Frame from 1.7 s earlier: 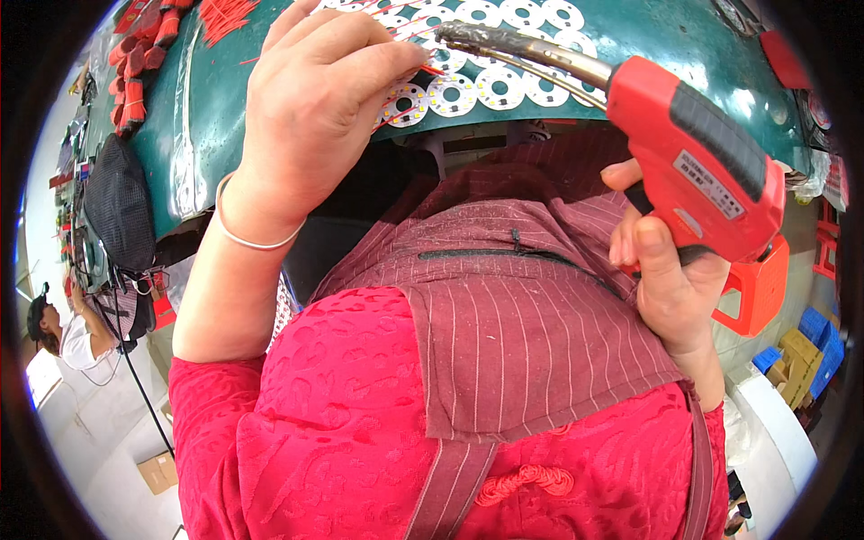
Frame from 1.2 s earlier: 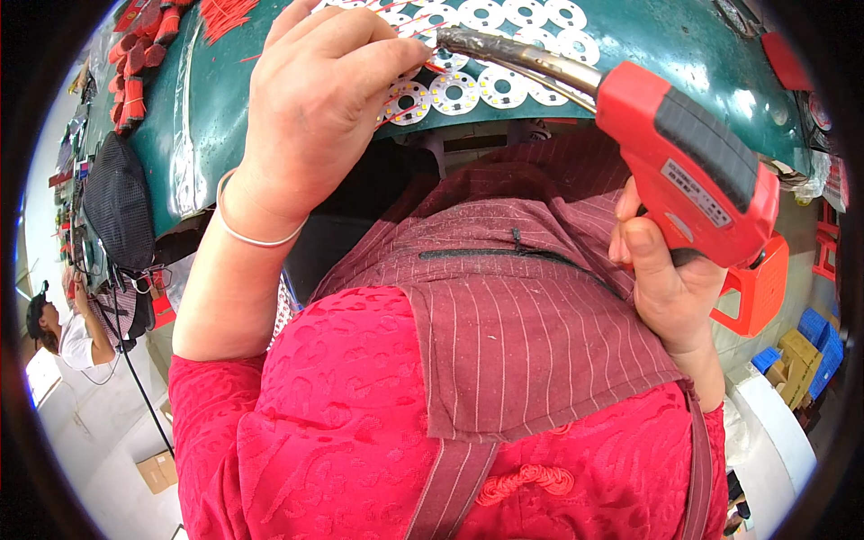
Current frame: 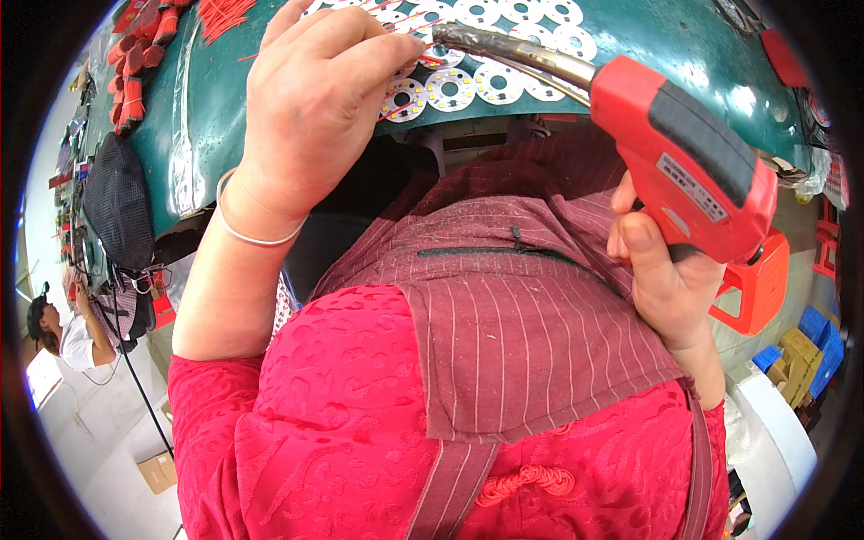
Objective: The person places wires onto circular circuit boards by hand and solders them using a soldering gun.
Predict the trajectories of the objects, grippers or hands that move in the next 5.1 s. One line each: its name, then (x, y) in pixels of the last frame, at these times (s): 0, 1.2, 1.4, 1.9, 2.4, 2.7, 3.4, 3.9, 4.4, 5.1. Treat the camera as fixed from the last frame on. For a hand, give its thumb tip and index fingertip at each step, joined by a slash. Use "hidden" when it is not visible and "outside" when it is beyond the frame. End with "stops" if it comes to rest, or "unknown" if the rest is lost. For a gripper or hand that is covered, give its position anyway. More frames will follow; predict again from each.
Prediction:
red soldering gun: (664, 146) (660, 144) (663, 147) (683, 154) (666, 138) (666, 146) (666, 142) (676, 146) (663, 144) (671, 146)
right hand: (615, 220)/(631, 173) (618, 219)/(641, 145) (618, 219)/(642, 151) (635, 226)/(651, 151) (625, 212)/(637, 146) (628, 222)/(648, 147) (624, 218)/(645, 143) (628, 217)/(647, 141) (619, 217)/(646, 139) (631, 220)/(649, 141)

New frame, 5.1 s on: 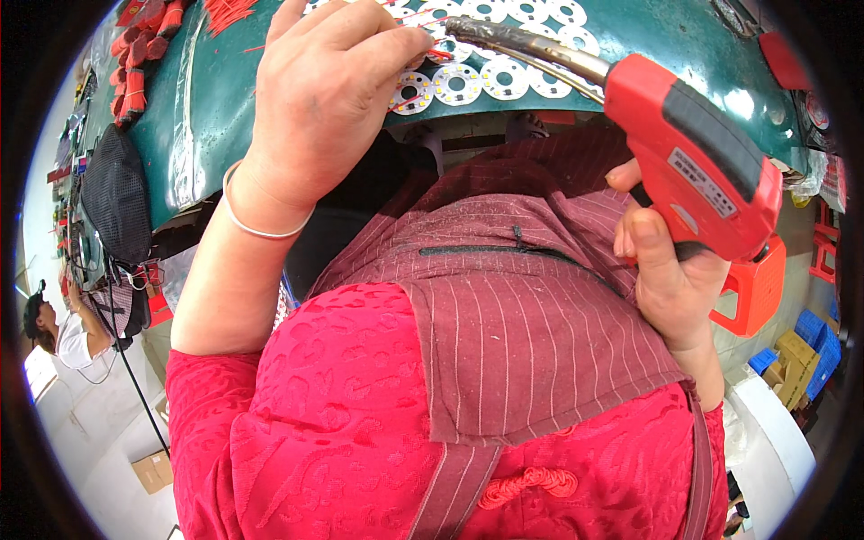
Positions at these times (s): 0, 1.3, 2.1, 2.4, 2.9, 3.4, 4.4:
right hand: (634, 214)/(651, 139) (640, 209)/(631, 198) (629, 218)/(633, 200) (642, 211)/(639, 200) (630, 210)/(642, 149) (637, 210)/(642, 149) (626, 211)/(645, 137)

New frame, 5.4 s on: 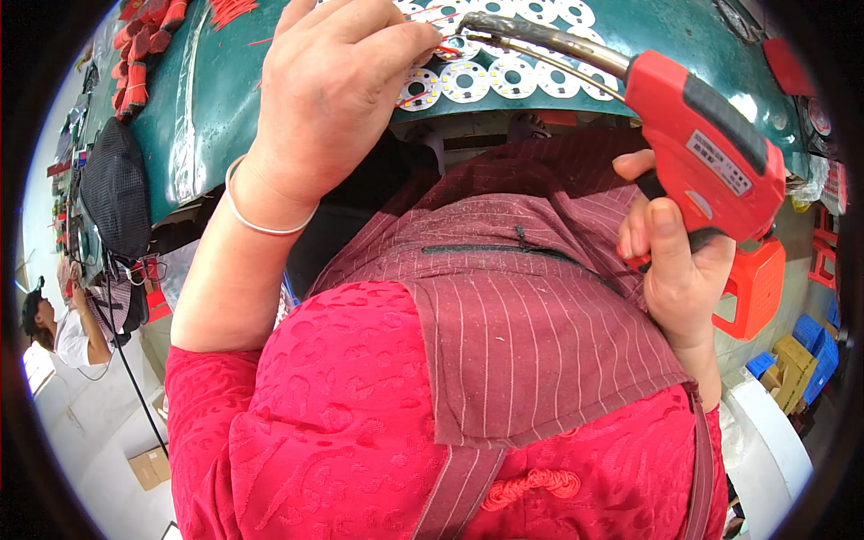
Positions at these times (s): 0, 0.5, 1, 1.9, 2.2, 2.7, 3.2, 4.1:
red soldering gun: (687, 132) (685, 130) (702, 137) (680, 134) (698, 139) (683, 129) (684, 141) (704, 149)
right hand: (663, 201)/(643, 156) (656, 197)/(641, 151) (666, 205)/(654, 150) (648, 203)/(646, 150) (661, 204)/(647, 162) (643, 200)/(647, 148) (637, 209)/(648, 154) (680, 219)/(663, 148)

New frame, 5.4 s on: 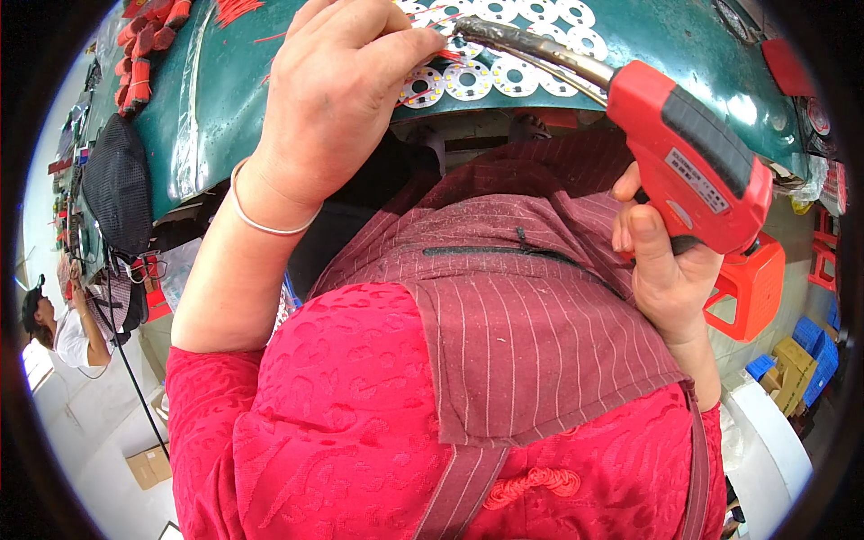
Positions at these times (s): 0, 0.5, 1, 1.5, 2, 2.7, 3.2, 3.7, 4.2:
red soldering gun: (671, 144) (687, 150) (811, 198) (820, 195) (714, 178) (699, 177) (692, 178) (683, 180) (696, 179)
bunch of short red wires: (447, 54) (444, 53) (439, 49) (440, 53) (461, 62) (468, 62) stops
left hand: (412, 62)/(448, 37) (416, 58)/(446, 36) (408, 46)/(432, 30) (406, 53)/(434, 34) (432, 60)/(454, 47) (437, 63)/(461, 51) (432, 60)/(463, 46) (446, 61)/(460, 49) (438, 62)/(459, 51)
right hand: (634, 214)/(648, 155) (647, 215)/(651, 147) (793, 247)/(763, 162) (797, 217)/(791, 174) (684, 238)/(682, 162) (660, 233)/(661, 171) (645, 234)/(654, 175) (632, 236)/(644, 194) (653, 233)/(660, 171)

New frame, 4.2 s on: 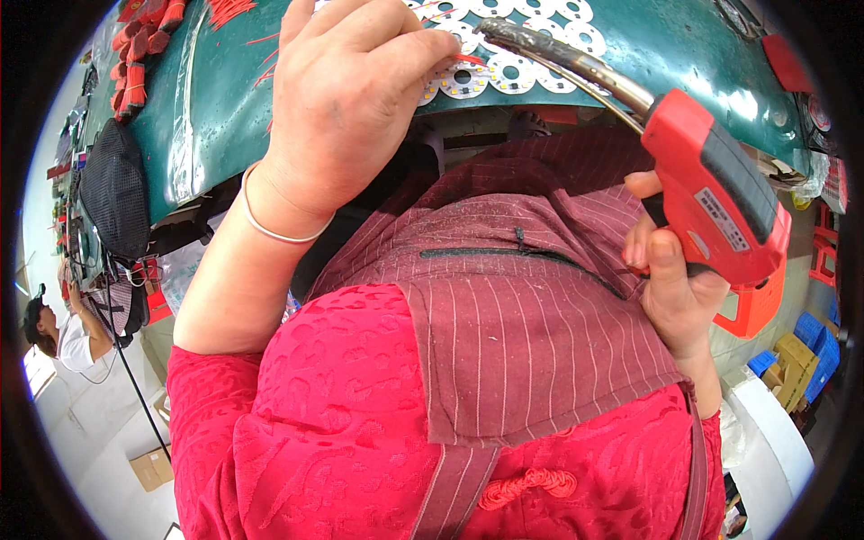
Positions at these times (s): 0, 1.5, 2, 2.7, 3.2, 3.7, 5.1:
red soldering gun: (699, 178) (728, 199) (726, 219) (690, 203) (682, 199) (691, 200) (679, 207)
bunch of short red wires: (466, 58) (480, 57) (472, 80) (451, 84) stops
left hand: (433, 60)/(454, 48) (447, 54)/(478, 44) (443, 76)/(471, 67) (425, 83)/(447, 77) stops
right hand: (656, 234)/(662, 169) (694, 253)/(689, 182) (690, 274)/(681, 200) (647, 264)/(651, 198) (637, 261)/(648, 186) (639, 258)/(651, 192) (627, 260)/(641, 199)

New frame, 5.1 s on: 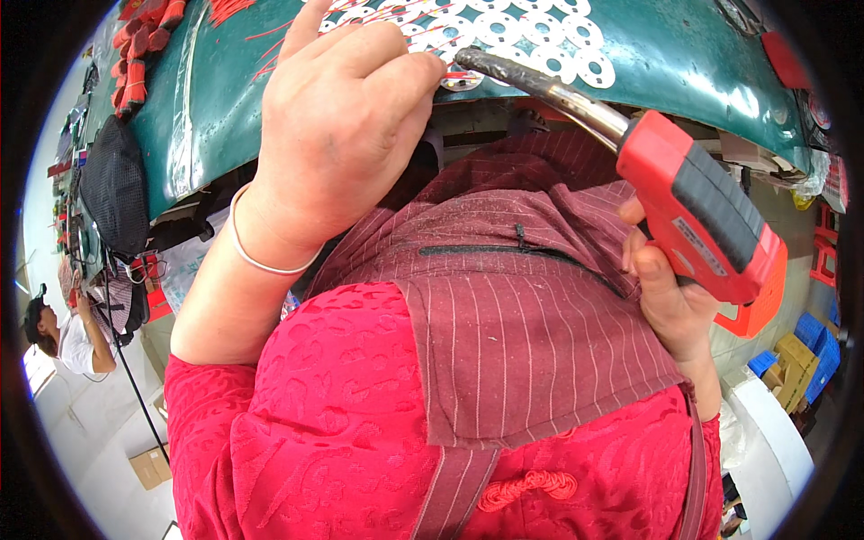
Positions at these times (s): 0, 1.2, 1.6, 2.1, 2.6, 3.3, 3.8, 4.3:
red soldering gun: (679, 200) (708, 205) (708, 209) (706, 212) (709, 211) (709, 211) (707, 211) (700, 212)
bunch of short red wires: (451, 76) (439, 57) (451, 75) (466, 91) (471, 82) (475, 98) (474, 87) hidden
left hand: (429, 77)/(446, 69) (417, 64)/(436, 48) (419, 80)/(448, 67) (433, 86)/(456, 77) (442, 82)/(467, 75) (448, 87)/(468, 74) (448, 82)/(459, 67) unknown
right hand: (627, 254)/(641, 192) (654, 263)/(664, 186) (658, 268)/(666, 190) (655, 271)/(665, 191) (664, 267)/(668, 189) (668, 269)/(668, 191) (664, 271)/(670, 192) (657, 271)/(661, 200)

